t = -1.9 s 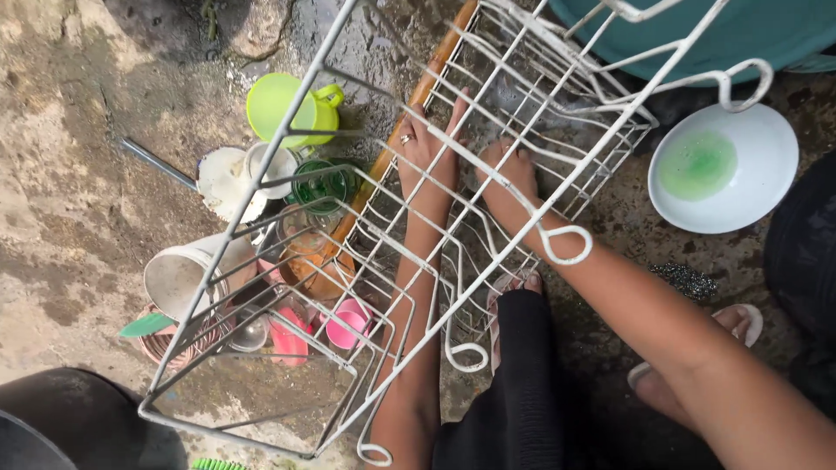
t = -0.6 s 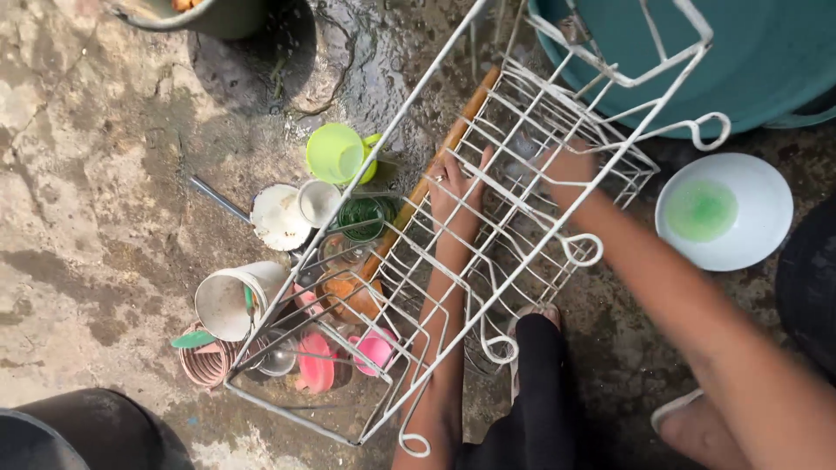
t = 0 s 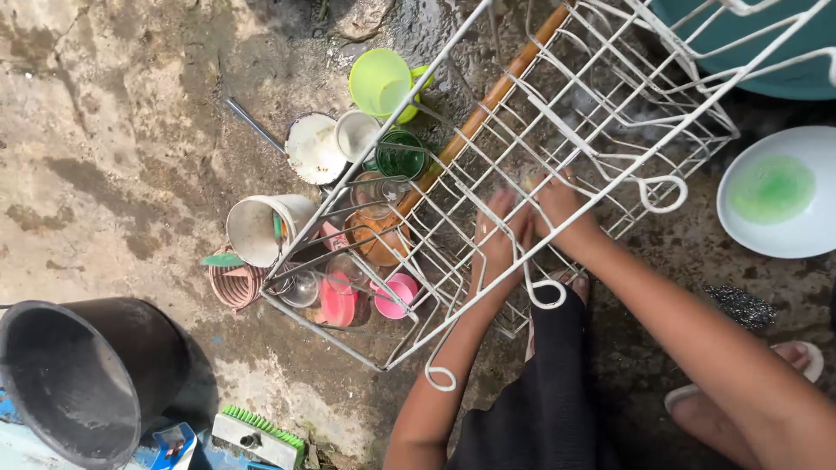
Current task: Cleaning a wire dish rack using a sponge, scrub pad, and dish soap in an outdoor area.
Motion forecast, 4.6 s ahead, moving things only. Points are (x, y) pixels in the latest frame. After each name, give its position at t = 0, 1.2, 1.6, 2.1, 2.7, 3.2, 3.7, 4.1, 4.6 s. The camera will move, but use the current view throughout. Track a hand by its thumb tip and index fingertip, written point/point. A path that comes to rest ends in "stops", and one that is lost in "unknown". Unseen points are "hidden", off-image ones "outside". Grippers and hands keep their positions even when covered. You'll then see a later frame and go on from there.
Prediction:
white wire dish rack: (536, 144) (529, 102) (516, 111) (631, 405) (574, 114) (548, 115) (526, 118) (509, 131) (545, 147)
soapy sponge and gray scrub pad: (533, 180) (439, 238) (554, 249) (714, 240) (668, 235) (623, 227) (617, 202) (609, 201) (637, 200)
left hand: (528, 232)/(527, 201) (428, 234)/(404, 221) (472, 276)/(430, 251) outside (567, 269)/(544, 247) (551, 259)/(541, 264) (544, 264)/(532, 264) (559, 267)/(566, 222) (600, 278)/(618, 236)
right hand: (530, 206)/(530, 187) (461, 250)/(440, 226) (569, 261)/(567, 216) (737, 244)/(765, 212) (685, 233)/(695, 204) (632, 224)/(638, 213) (618, 194)/(620, 195) (608, 194)/(650, 179) (583, 164)/(604, 144)

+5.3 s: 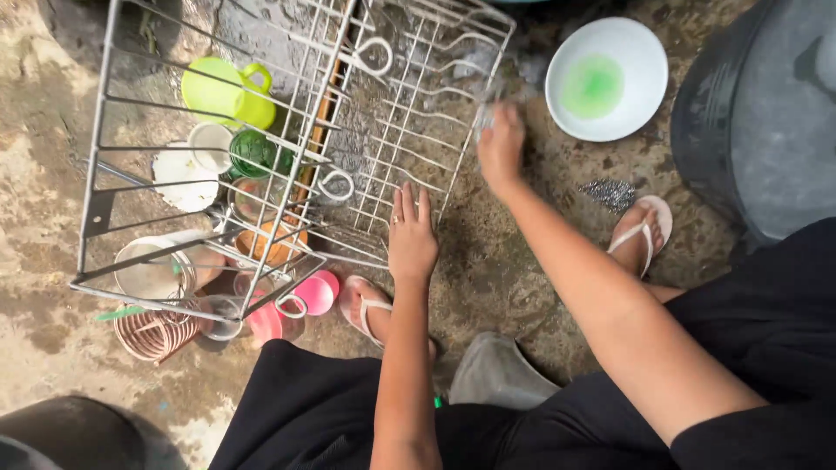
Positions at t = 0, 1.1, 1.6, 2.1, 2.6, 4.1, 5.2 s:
soapy sponge and gray scrub pad: (486, 120) (469, 149) (457, 175) (450, 218) (453, 233) (452, 231) (475, 220)
right hand: (491, 127)/(498, 101) (473, 158)/(471, 134) (466, 180)/(469, 170) (452, 216)/(455, 198) (447, 240)/(445, 230) (441, 232)/(443, 215) (480, 213)/(464, 209)

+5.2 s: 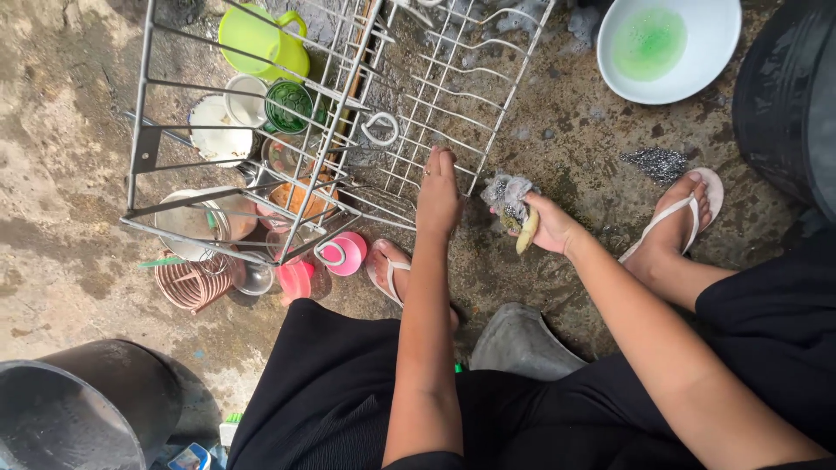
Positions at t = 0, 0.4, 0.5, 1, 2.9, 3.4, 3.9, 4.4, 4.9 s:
white wire dish rack: (342, 91) (348, 80) (356, 79) (353, 91) (353, 91) (353, 91) (370, 101) (373, 112) (368, 117)
soapy sponge and gray scrub pad: (511, 204) (538, 200) (542, 197) (518, 212) (551, 226) (554, 186) (507, 174) (503, 168) (501, 203)
left hand: (448, 191)/(450, 158) (449, 194)/(440, 144) (451, 200)/(438, 147) (530, 217)/(497, 183) (574, 226)/(553, 196) (566, 225)/(538, 178) (501, 180)/(484, 157) (497, 182)/(480, 165) (504, 182)/(488, 170)
right hand: (518, 196)/(500, 192) (537, 202)/(534, 202) (536, 201)/(534, 202) (525, 217)/(517, 203) unknown

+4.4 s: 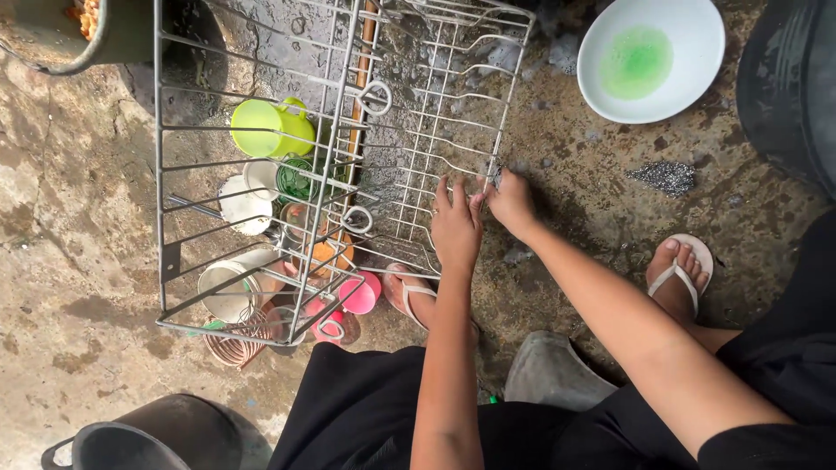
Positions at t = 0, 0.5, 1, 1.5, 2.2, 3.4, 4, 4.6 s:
soapy sponge and gray scrub pad: (494, 176) (496, 210) (497, 197) (512, 204) (495, 214) (495, 204) (497, 209) (543, 164)
left hand: (480, 194)/(462, 179) (485, 193)/(470, 183) (487, 193)/(472, 188) (486, 190)/(470, 186) (487, 189)/(470, 186) (487, 183)/(469, 182) (486, 180)/(469, 178) (496, 175)/(479, 173)
right hand: (480, 181)/(493, 182) (497, 204)/(490, 199) (480, 196)/(491, 203) (499, 211)/(499, 209) (481, 209)/(485, 222) (484, 209)/(491, 211) (489, 217)/(494, 212) (527, 153)/(568, 134)

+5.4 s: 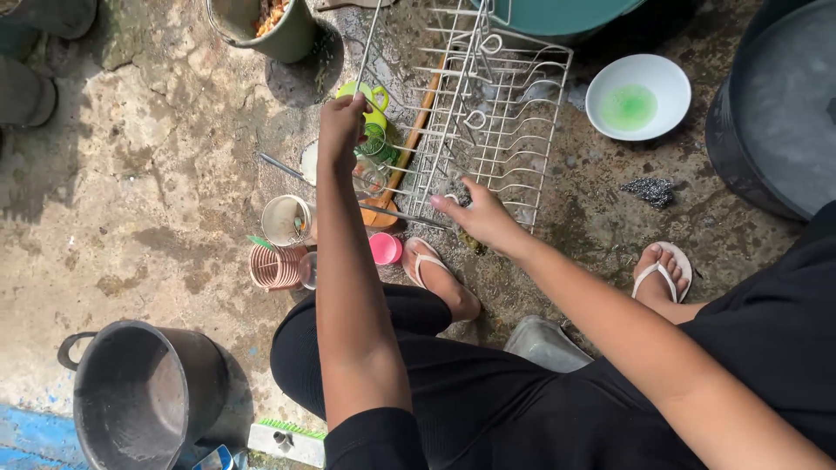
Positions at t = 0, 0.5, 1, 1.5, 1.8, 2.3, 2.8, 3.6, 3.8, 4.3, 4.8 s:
white wire dish rack: (451, 117) (447, 130) (456, 94) (485, 70) (483, 75) (480, 85) (472, 109) (446, 123) (431, 118) (432, 121) (413, 136)
soapy sponge and gray scrub pad: (464, 211) (536, 137) (538, 183) (600, 113) (640, 106) (749, 141) (783, 234) (612, 203) (626, 183) (640, 130) (575, 154)
left hand: (362, 95)/(368, 112) (362, 119)/(369, 137) (391, 93)/(408, 113) (463, 77)/(490, 89) (497, 80)/(524, 97) (500, 128)/(517, 128) (580, 207)/(561, 186) (553, 198)/(541, 199) (531, 197)/(523, 196) (529, 204)/(513, 191) (520, 213)/(508, 210)
right hand: (436, 199)/(466, 173) (537, 97)/(521, 106) (515, 163)/(551, 147) (582, 107)/(611, 85) (627, 94)/(640, 59) (820, 114)/(784, 127) (779, 209)/(788, 208) (606, 215)/(607, 198) (626, 184)/(622, 168) (627, 140)/(634, 122) (568, 148)/(570, 148)

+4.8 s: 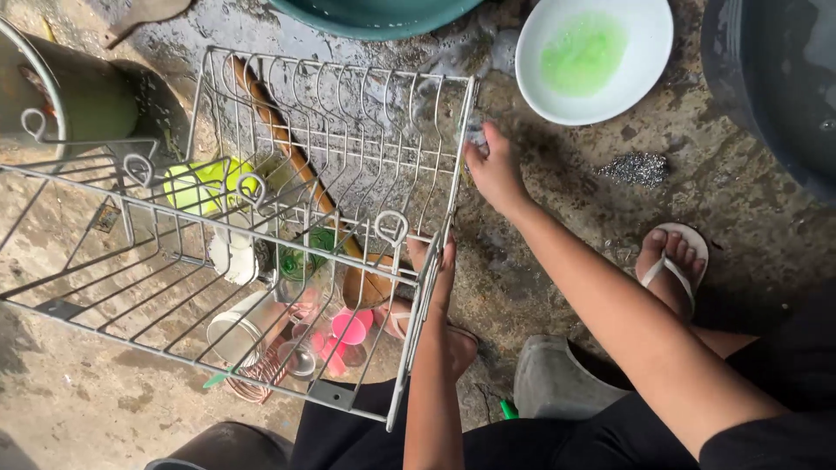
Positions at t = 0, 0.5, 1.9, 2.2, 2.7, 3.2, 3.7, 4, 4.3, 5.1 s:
white wire dish rack: (274, 222) (276, 222) (267, 199) (253, 190) (264, 197) (263, 192) (256, 195) (231, 200) (228, 206) (230, 212)
soapy sponge and gray scrub pad: (477, 140) (469, 142) (470, 117) (480, 107) (442, 112) (461, 107) (480, 94) (482, 159) (464, 167) (460, 168)
left hand: (448, 234)/(433, 235) (451, 239)/(445, 243) (408, 278)/(395, 264) (494, 274)/(468, 263) (495, 181)/(433, 146) (495, 178)/(434, 144) (497, 174)/(430, 141) (476, 154)/(388, 110) (442, 175)/(428, 194) (448, 176)/(441, 187)
right hand: (464, 139)/(468, 133) (466, 145)/(465, 131) (469, 134)/(474, 109) (469, 116)/(471, 98) (451, 125)/(454, 111) (451, 117)/(454, 110) (473, 108)/(478, 95) (480, 162)/(500, 141) (458, 165)/(463, 151) (462, 166)/(457, 160)

